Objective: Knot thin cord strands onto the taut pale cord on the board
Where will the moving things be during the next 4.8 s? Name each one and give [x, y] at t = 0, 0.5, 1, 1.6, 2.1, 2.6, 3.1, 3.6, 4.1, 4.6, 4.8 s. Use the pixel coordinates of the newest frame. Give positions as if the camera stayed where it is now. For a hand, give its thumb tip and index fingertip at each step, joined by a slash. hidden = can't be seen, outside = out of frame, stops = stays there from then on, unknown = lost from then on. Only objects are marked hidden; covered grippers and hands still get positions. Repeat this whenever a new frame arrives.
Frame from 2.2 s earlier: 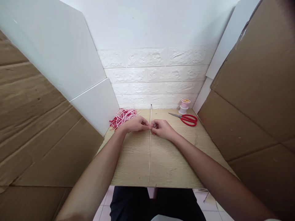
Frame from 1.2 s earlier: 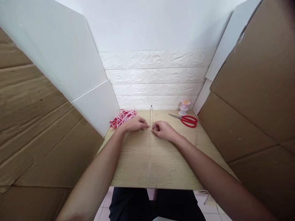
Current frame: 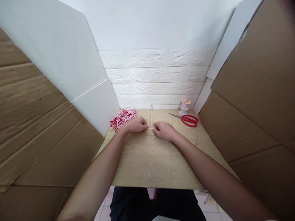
left hand: [146, 129]/[143, 131] [149, 125]/[150, 125] [149, 129]/[152, 129] [151, 130]/[151, 130] [151, 131]/[151, 130] [151, 132]/[150, 131] [150, 132]/[150, 132] [150, 132]/[150, 132] [151, 132]/[150, 132] [151, 132]/[150, 131] [150, 129]/[149, 128]

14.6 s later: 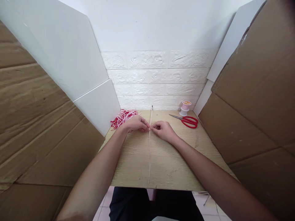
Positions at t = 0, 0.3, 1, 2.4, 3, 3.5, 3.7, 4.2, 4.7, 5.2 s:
left hand: [149, 131]/[149, 128] [148, 131]/[150, 129] [148, 131]/[150, 130] [150, 132]/[146, 136] [149, 133]/[145, 134] [146, 133]/[143, 134] [149, 132]/[145, 133] [148, 131]/[145, 133] [146, 130]/[145, 132] [146, 129]/[143, 131]
right hand: [152, 129]/[151, 131] [152, 129]/[150, 131] [152, 129]/[150, 131] [152, 130]/[150, 131] [152, 130]/[150, 131] [157, 131]/[155, 133] [156, 131]/[155, 133] [157, 131]/[156, 132] [157, 130]/[157, 131] [157, 129]/[158, 130]

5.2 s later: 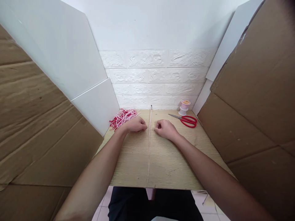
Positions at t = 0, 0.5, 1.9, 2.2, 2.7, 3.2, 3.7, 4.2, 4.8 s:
left hand: [145, 129]/[142, 131] [145, 127]/[142, 130] [147, 131]/[149, 126] [150, 130]/[150, 130] [148, 126]/[150, 126] [149, 131]/[151, 129] stops

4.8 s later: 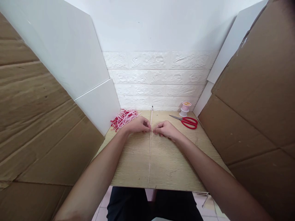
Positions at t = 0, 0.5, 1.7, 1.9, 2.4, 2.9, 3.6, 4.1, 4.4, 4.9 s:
left hand: [150, 132]/[150, 131] [150, 132]/[150, 131] [151, 131]/[151, 128] [150, 131]/[151, 126] [148, 134]/[148, 132] [147, 132]/[146, 131] [147, 134]/[149, 131] [150, 132]/[149, 128] [150, 133]/[150, 126] [149, 133]/[150, 123]

